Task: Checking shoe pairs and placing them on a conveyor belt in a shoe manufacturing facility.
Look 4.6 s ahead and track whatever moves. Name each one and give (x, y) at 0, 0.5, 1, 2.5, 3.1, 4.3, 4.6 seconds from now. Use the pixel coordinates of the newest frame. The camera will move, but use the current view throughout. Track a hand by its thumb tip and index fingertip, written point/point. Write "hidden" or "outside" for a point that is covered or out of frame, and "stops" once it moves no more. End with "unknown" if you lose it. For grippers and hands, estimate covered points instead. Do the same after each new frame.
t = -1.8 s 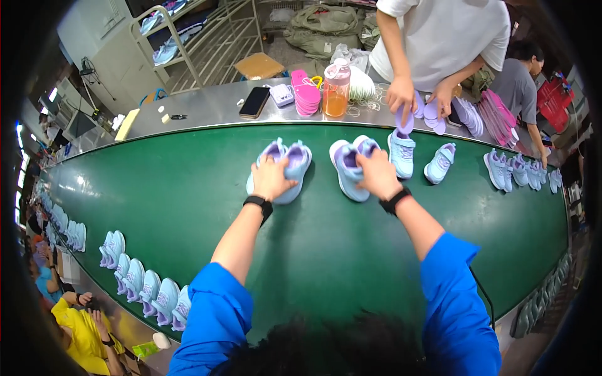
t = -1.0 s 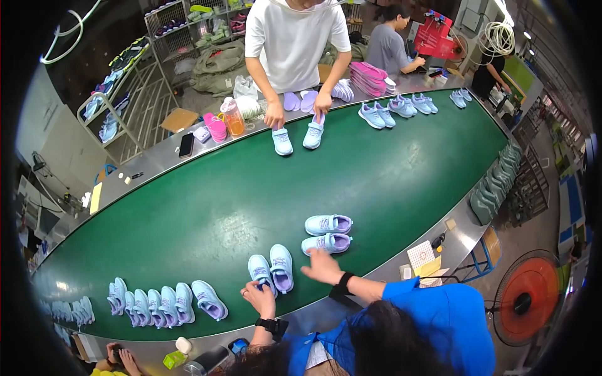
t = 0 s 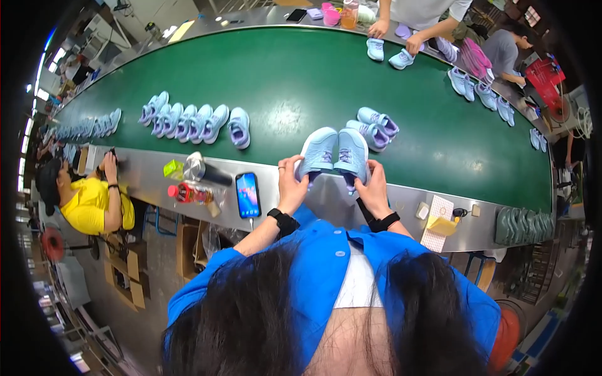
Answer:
pair of light blue sneakers: (335, 157) (324, 194) (330, 185) (260, 148) stops
pair of light blue sneakers: (373, 129) (373, 129) (373, 129) (336, 192) (343, 176) (335, 197) (331, 197)
left hand: (305, 175)/(300, 158) (313, 206)/(307, 191) (332, 215)/(329, 206) (325, 208)/(315, 194) (323, 205)/(321, 178) (344, 227)/(344, 208) (341, 234)/(336, 215)
right hand: (358, 179)/(370, 162) (347, 207)/(344, 201) (373, 175)/(373, 168) (352, 204)/(354, 195) (368, 196)/(369, 178) (388, 208)/(396, 203) (390, 214)/(399, 209)

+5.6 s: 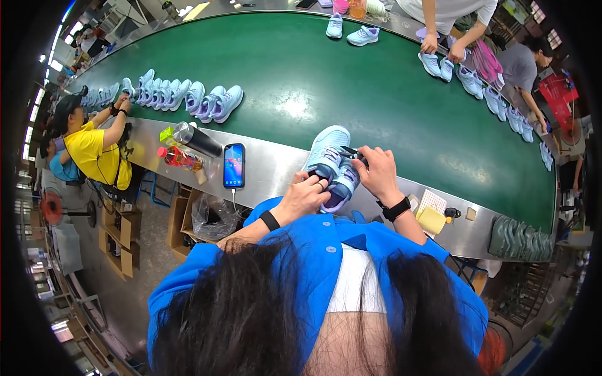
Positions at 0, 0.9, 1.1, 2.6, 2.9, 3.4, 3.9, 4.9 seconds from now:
pair of light blue sneakers: (333, 166) (337, 164) (338, 164) (231, 106) stops
pair of light blue sneakers: (349, 31) (349, 31) (349, 31) (349, 31) (349, 31) (341, 18) (342, 18) (350, 110)
pair of light blue sneakers: (436, 66) (436, 66) (436, 66) (436, 66) (436, 66) (416, 46) (416, 53) (391, 123)
teal thread snips: (352, 153) (355, 153) (369, 149) hidden hidden hidden hidden hidden
left hand: (321, 203)/(322, 200) (321, 200)/(322, 198) (320, 201)/(322, 197) (316, 168)/(314, 156) (335, 101)/(336, 87) (347, 36)/(346, 24) (334, 37)/(328, 28) (325, 123)/(314, 118)
right hand: (353, 160)/(359, 154) (357, 157)/(363, 157) (364, 154)/(367, 154) (365, 173)/(369, 167) (354, 138)/(358, 133) (413, 63)/(418, 52) (411, 61)/(415, 57) (346, 135)/(360, 138)

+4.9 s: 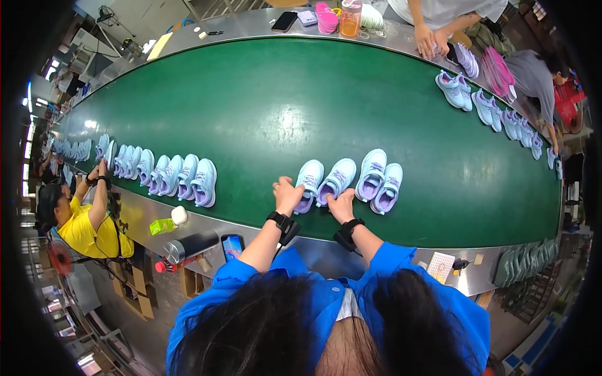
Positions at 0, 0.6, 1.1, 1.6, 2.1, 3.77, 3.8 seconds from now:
pair of light blue sneakers: (323, 184) (336, 225) (336, 262) (336, 256) (337, 249) (220, 195) (220, 195)
pair of light blue sneakers: (379, 181) (379, 181) (379, 181) (379, 181) (379, 181) (353, 255) (351, 254)
left hand: (299, 186)/(287, 179) (315, 240)/(318, 227) (297, 277)/(297, 261) (319, 279)/(315, 261) (345, 286)/(340, 266) (348, 270)/(328, 258) (349, 272)/(329, 259)
right hand: (327, 194)/(344, 192) (355, 234)/(349, 228) (364, 274)/(375, 258) (359, 270)/(356, 254) (359, 278)/(358, 269) (370, 274)/(371, 261) (373, 271)/(377, 257)

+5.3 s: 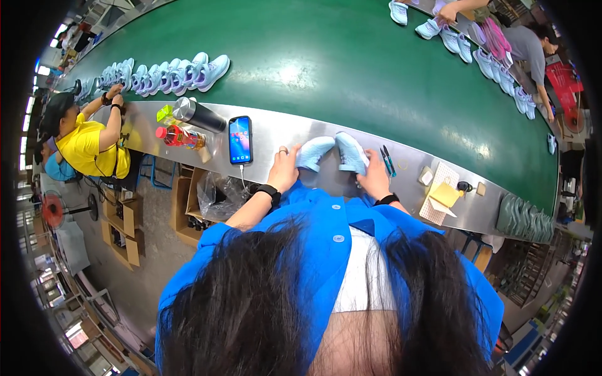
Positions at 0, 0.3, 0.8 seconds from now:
left hand: (293, 169)/(298, 146) (317, 154)/(321, 153) (331, 181)/(335, 160)
right hand: (359, 175)/(369, 151) (359, 157)/(357, 157) (361, 176)/(362, 172)

